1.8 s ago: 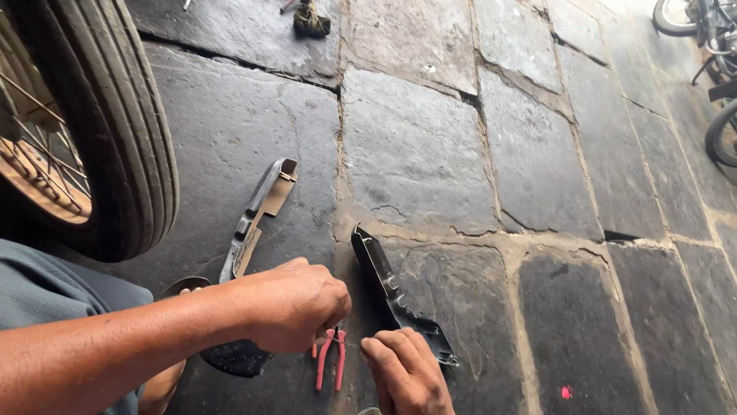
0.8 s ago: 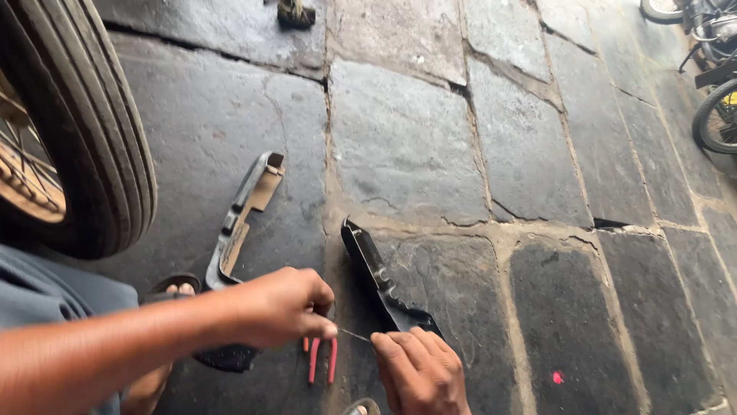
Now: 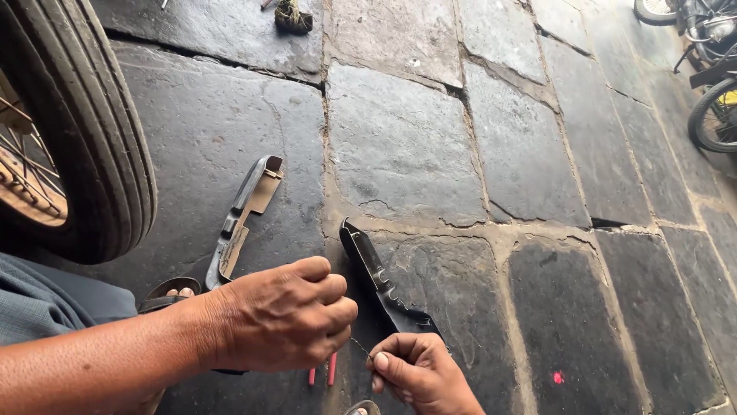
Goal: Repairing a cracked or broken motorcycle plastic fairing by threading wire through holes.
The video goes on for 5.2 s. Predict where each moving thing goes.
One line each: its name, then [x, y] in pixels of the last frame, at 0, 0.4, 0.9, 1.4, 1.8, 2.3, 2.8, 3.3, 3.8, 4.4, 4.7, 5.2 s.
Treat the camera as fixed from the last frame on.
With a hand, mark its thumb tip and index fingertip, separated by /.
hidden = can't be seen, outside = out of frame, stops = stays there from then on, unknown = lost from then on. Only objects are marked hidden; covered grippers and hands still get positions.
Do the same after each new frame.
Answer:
thin twisted metal wire: [359, 346] [350, 348] [350, 346] [359, 338] [359, 335] [356, 329] [366, 334] [362, 331] [359, 325] [356, 327] [363, 330] [362, 324]
left hand: [324, 332]/[308, 329] [333, 349]/[325, 350] [335, 346]/[332, 346] [347, 329]/[339, 329] [332, 332]/[329, 332] [335, 316]/[331, 317] [338, 319]/[338, 317] [338, 311]/[335, 315] [321, 314]/[323, 314] [312, 308]/[314, 315] [326, 306]/[329, 310] [311, 309]/[316, 316]
right hand: [375, 359]/[374, 359] [374, 365]/[371, 342] [360, 366]/[364, 341] [382, 350]/[373, 351] [370, 357]/[376, 346] [364, 365]/[377, 336] [368, 364]/[391, 325] [372, 358]/[390, 338] [380, 348]/[379, 345] [373, 351]/[382, 342] [380, 358]/[382, 341] [380, 342]/[388, 337]

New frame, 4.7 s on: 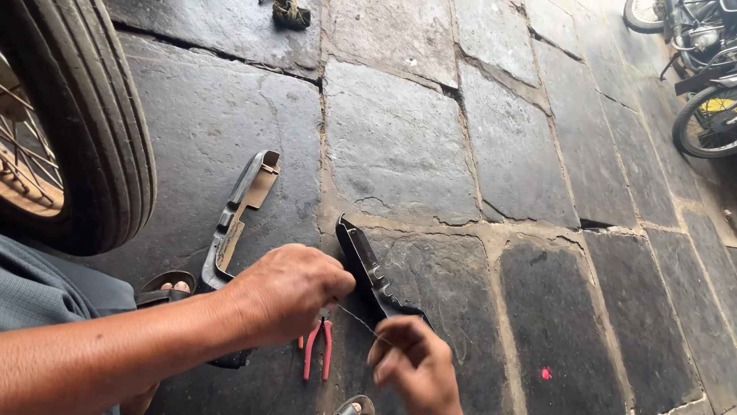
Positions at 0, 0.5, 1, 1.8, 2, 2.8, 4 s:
thin twisted metal wire: [360, 322] [360, 315] [371, 319] [365, 338] [367, 319] [364, 313] [359, 323]
left hand: [324, 297]/[327, 301] [309, 301]/[314, 307] [336, 293]/[333, 298] [302, 323]/[301, 312] [306, 308]/[307, 294] [345, 304]/[345, 294] [344, 312]/[347, 306]
right hand: [377, 350]/[379, 333] [377, 333]/[386, 328] [397, 332]/[392, 346] [407, 343]/[402, 340] [397, 326]/[402, 326] [363, 332]/[377, 309] [365, 329]/[356, 331]

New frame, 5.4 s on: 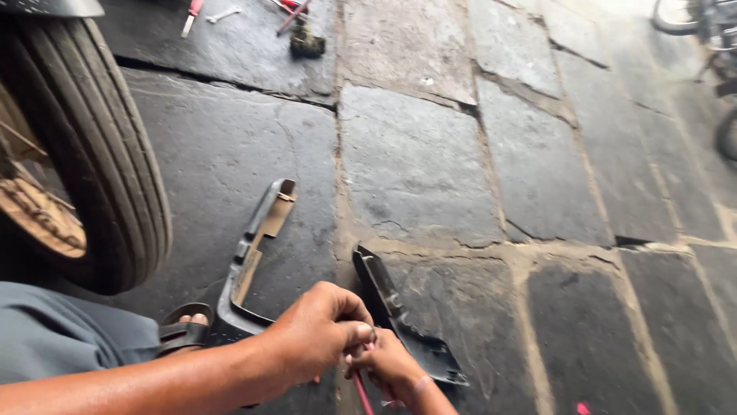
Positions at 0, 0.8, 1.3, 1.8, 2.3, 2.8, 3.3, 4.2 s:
thin twisted metal wire: [371, 342] [386, 351] [379, 354] [380, 353] [382, 359] [378, 359] hidden hidden
red-handled combination pliers: [360, 380] [396, 386] [391, 389] [391, 386] [397, 387] [395, 390] [366, 374] [331, 409]
left hand: [369, 335]/[369, 344] [382, 349]/[385, 358] [379, 350]/[380, 360] [379, 351]/[378, 361] [383, 355]/[376, 367] [380, 359]/[373, 370] [354, 318]/[346, 319] [322, 341]/[326, 305]
right hand: [351, 364]/[356, 360] [379, 397]/[395, 362] [370, 396]/[383, 365] [373, 394]/[386, 365] [403, 365]/[387, 359] [406, 372]/[389, 364] [359, 390]/[360, 368] [388, 323]/[387, 326]

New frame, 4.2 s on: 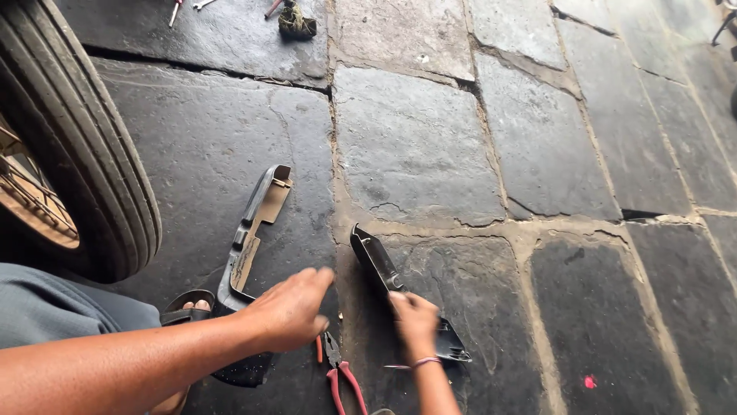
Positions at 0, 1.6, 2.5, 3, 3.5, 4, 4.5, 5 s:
smaller black plastic fairing piece: [394, 290] outside outside outside outside outside outside outside
larger black fairing piece with tan interior: [237, 271] outside outside stops
left hand: [322, 315]/[325, 281] outside outside outside outside outside outside outside
right hand: [391, 300]/[391, 303] outside outside outside unknown

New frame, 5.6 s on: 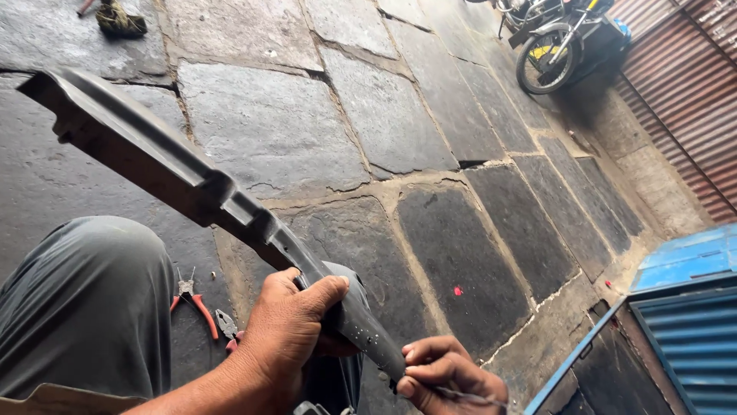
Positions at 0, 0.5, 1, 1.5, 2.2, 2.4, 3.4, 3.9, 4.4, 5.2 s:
thin twisted metal wire: [466, 397] [461, 390] [478, 387] [416, 370] [409, 358] [412, 366] [405, 337] [397, 330] [389, 320] [384, 313]
smaller black plastic fairing piece: [263, 234] [239, 277] [253, 259] [251, 258] [243, 253] [244, 254] [241, 249] [241, 239] [234, 234] [236, 229]
larger black fairing piece with tan interior: [81, 402] [81, 402] [81, 402] [81, 402] [81, 402] [81, 402] [317, 380] [316, 362] [324, 370] [340, 372]
left hand: [346, 275]/[344, 292] [326, 287]/[325, 311] [391, 334]/[373, 338] [386, 325]/[368, 364] [386, 315]/[370, 357] [389, 317]/[370, 360] [374, 297]/[369, 331] [367, 291]/[364, 325] [363, 287]/[343, 327] [351, 279]/[335, 333]
right hand: [404, 382]/[415, 381] [426, 368]/[416, 367] [410, 357]/[405, 350] outside/[477, 403] outside outside/[417, 409] [394, 399]/[408, 399] [399, 397]/[401, 385] [391, 400]/[395, 374] [388, 384]/[390, 355]

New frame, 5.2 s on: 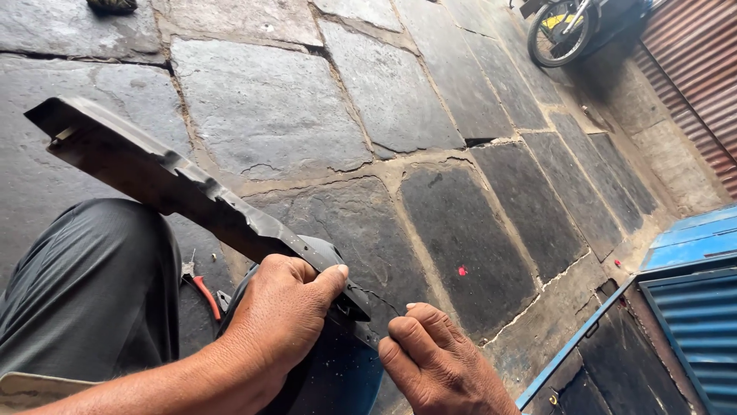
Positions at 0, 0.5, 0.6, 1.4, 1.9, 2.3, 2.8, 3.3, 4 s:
thin twisted metal wire: [382, 300] [379, 300] [378, 301] [381, 322] [373, 311] [372, 324] [376, 328] [368, 357] hidden
smaller black plastic fairing piece: [225, 217] [214, 214] [213, 213] [217, 211] [214, 205] [211, 208] [214, 206] [230, 179] [259, 184]
larger black fairing piece with tan interior: [328, 371] [328, 371] [328, 370] [330, 376] [327, 371] [325, 376] [332, 372] [338, 376] [355, 388]
left hand: [347, 267]/[331, 322] [346, 268]/[327, 325] [344, 268]/[329, 324] [345, 286]/[323, 327] [337, 277]/[316, 319] [336, 282]/[321, 324] [343, 292]/[324, 326] [347, 309]/[329, 328] [369, 347]/[359, 335]
right hand: [386, 372]/[389, 343] [383, 366]/[383, 345] [381, 362]/[381, 344] [374, 364]/[374, 353] [380, 366]/[375, 349] [361, 377]/[362, 357] [388, 342]/[387, 327] [361, 375]/[375, 369] [337, 266]/[298, 240]

